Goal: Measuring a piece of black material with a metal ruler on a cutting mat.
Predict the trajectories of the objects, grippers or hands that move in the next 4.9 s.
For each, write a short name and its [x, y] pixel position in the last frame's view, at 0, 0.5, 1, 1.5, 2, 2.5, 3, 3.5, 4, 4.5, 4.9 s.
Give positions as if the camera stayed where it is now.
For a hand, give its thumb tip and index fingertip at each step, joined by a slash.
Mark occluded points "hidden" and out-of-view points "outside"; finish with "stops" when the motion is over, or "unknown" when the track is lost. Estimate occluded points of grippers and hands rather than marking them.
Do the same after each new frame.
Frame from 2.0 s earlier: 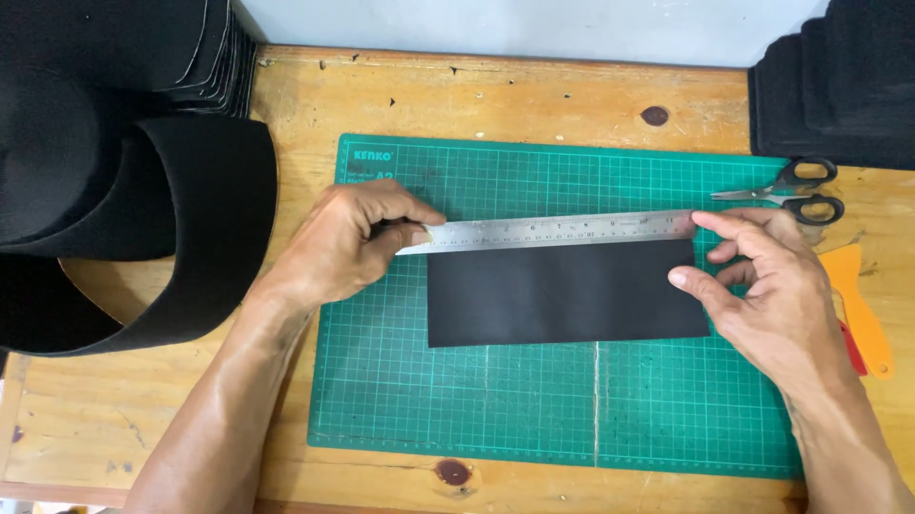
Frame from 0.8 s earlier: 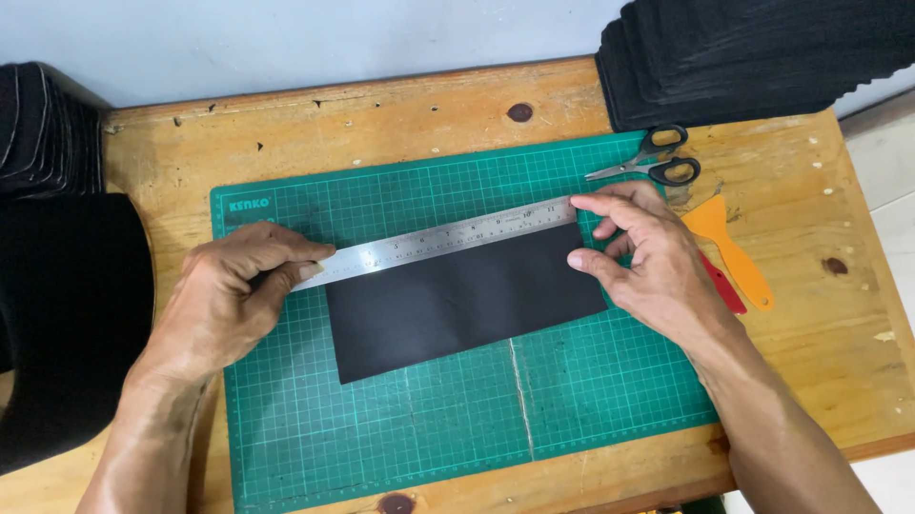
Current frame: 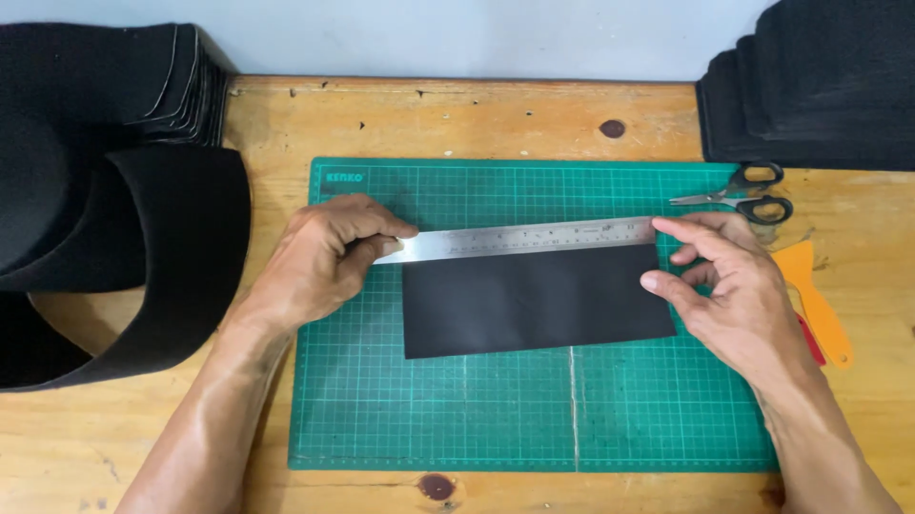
right hand: [651, 276]/[656, 222] [652, 275]/[655, 223] [649, 275]/[656, 223] [649, 277]/[655, 224] [650, 277]/[658, 226] [650, 275]/[661, 219] [659, 277]/[674, 226] [528, 369]/[517, 306] [375, 436]/[405, 344] [379, 436]/[395, 353] [391, 439]/[400, 354]

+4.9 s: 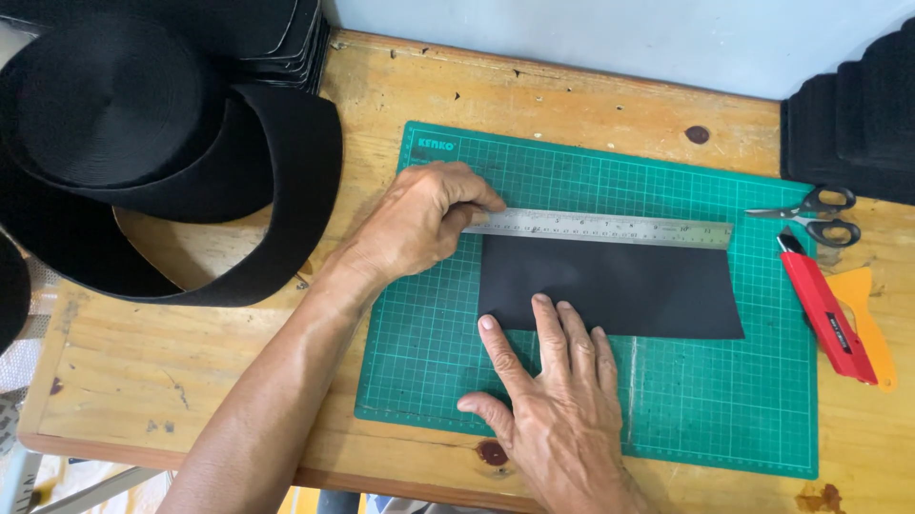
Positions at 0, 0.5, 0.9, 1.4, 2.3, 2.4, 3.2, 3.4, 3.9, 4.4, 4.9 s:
metal ruler: [572, 227] [566, 227] [559, 228] [570, 198] [556, 198] stops
left hand: [468, 210]/[500, 211] [480, 209]/[506, 209] [487, 216]/[507, 213] [527, 201]/[538, 168] [624, 339]/[628, 270] [653, 363]/[662, 273] [720, 340]/[748, 276] [716, 340]/[755, 276] [725, 340]/[754, 277] stops
right hand: [459, 404]/[483, 323] [466, 403]/[501, 321] [713, 328]/[724, 313] [736, 345]/[754, 321] [724, 346]/[734, 304] [745, 346]/[744, 305] [746, 345]/[755, 321] [750, 345]/[754, 323] [783, 346]/[783, 323] [774, 350]/[761, 334] [782, 354]/[762, 337]

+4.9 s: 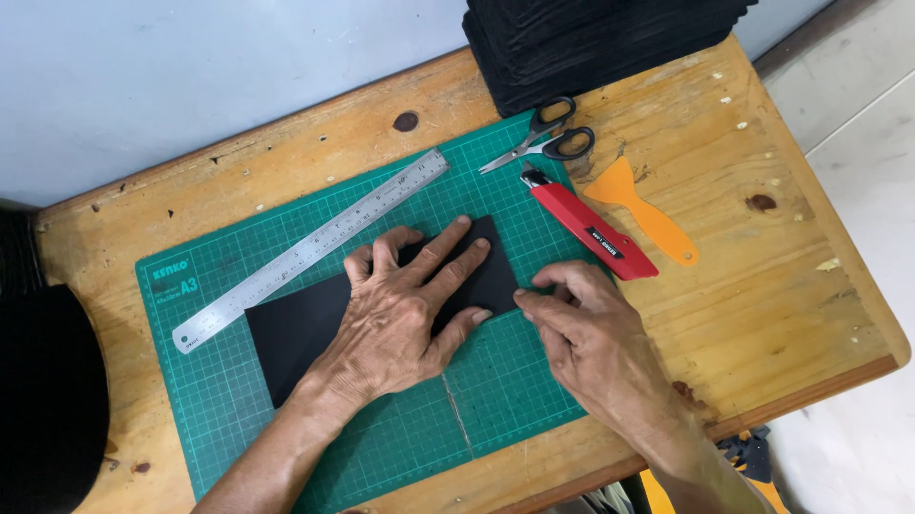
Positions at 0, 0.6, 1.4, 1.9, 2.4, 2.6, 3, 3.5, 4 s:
left hand: [485, 317]/[484, 243] [487, 319]/[485, 243] [486, 321]/[484, 246] [482, 321]/[483, 244] [409, 337]/[406, 279] [374, 342]/[356, 297] [317, 365]/[312, 324] [288, 359]/[329, 316] [300, 361]/[308, 337]
right hand: [533, 307]/[514, 297] [533, 309]/[517, 296] [513, 315]/[519, 303] [508, 296]/[481, 252] [504, 295]/[484, 263] [504, 295]/[484, 263] [505, 295]/[475, 256] [472, 307]/[425, 268] [482, 299]/[397, 278]

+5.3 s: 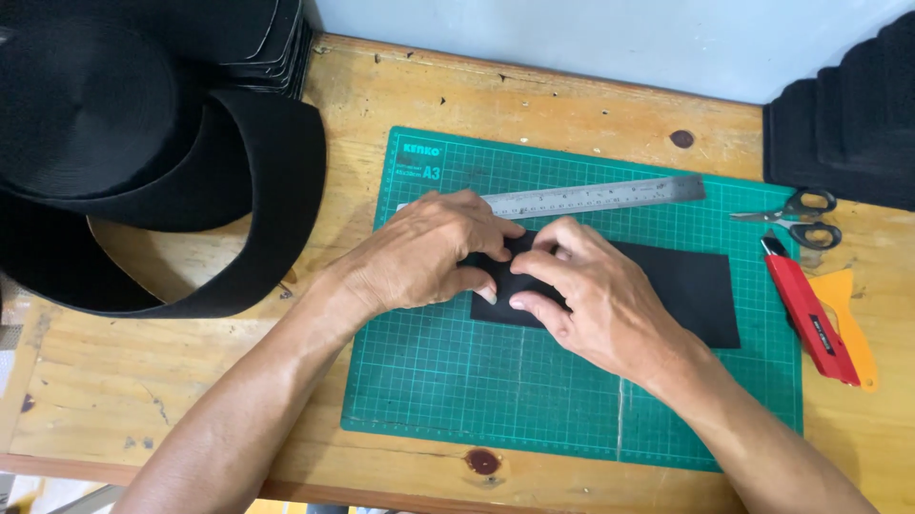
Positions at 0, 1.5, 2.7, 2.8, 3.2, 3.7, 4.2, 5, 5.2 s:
metal ruler: [546, 203] [527, 187] [532, 192] [530, 188] [522, 171] [536, 170] [460, 200] [474, 202] [471, 199]
left hand: [488, 291]/[509, 266] [428, 203]/[431, 195] [433, 220]/[437, 222] [431, 220]/[435, 222] [452, 247]/[441, 231] [463, 289]/[470, 273] [478, 329]/[467, 332] [465, 323]/[457, 290] [458, 317]/[451, 288]
right hand: [515, 303]/[516, 271] [507, 321]/[483, 245] [508, 324]/[483, 247] [509, 324]/[484, 246] [508, 322]/[491, 241] [512, 322]/[514, 249] stops

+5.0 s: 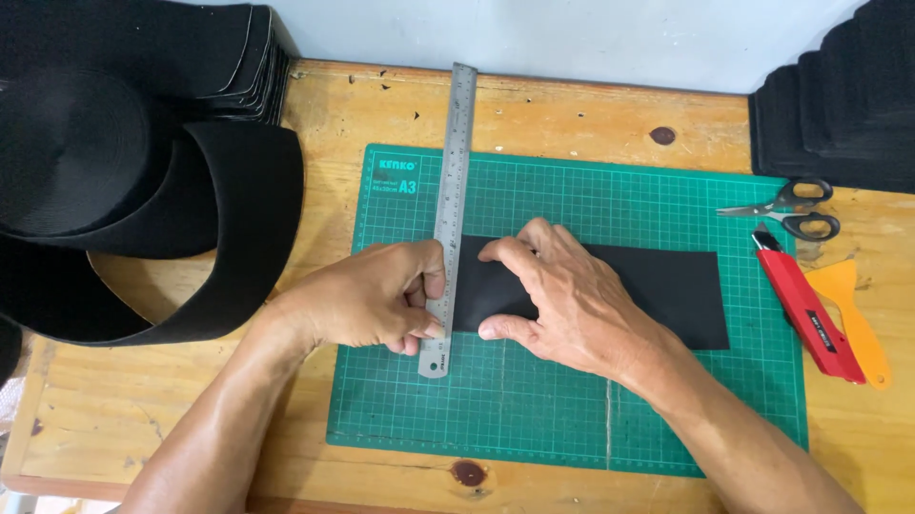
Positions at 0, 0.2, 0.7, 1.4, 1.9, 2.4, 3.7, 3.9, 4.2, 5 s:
metal ruler: [450, 214] [446, 212] [444, 216] [446, 218] [445, 222] [448, 224] [446, 222] [453, 213] [483, 214] [649, 261]
rectangular piece of black material: [588, 291] [588, 291] [588, 291] [586, 290] [573, 293] [597, 302] [594, 277] [586, 249] [573, 260] [564, 302]
left hand: [440, 337]/[430, 304] [432, 331]/[424, 302] [432, 324]/[420, 284] [429, 310]/[417, 269] [430, 318]/[424, 261] [437, 304]/[435, 263] [431, 291]/[427, 257] [440, 296]/[433, 257] [482, 308]/[473, 273] [652, 356]/[634, 307]
right hand: [489, 333]/[488, 264] [487, 333]/[488, 262] [487, 338]/[486, 261] [485, 339]/[492, 232] [531, 284]/[527, 263] [674, 341]/[670, 269] [716, 272]/[708, 302] [692, 289]/[700, 260] [656, 327]/[659, 307] [688, 322]/[701, 294]

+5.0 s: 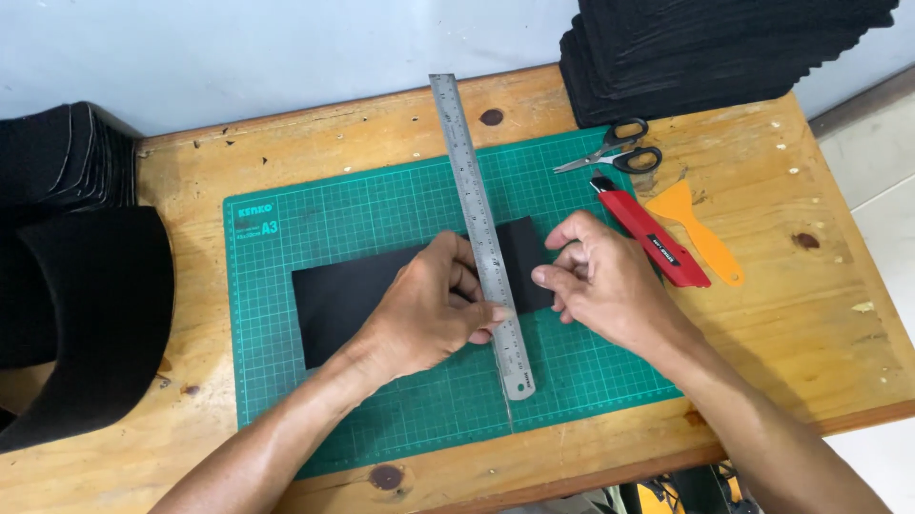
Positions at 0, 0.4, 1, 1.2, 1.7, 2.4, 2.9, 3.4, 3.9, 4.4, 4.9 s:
metal ruler: [480, 231] [509, 245] [525, 233] stops
left hand: [502, 316]/[486, 276] [513, 299]/[495, 243] [539, 307]/[528, 222] [541, 303]/[529, 220] [540, 302]/[528, 222] [544, 310]/[529, 224] stops
right hand: [541, 275]/[548, 248] [571, 288]/[569, 276] [542, 379]/[554, 337] stops

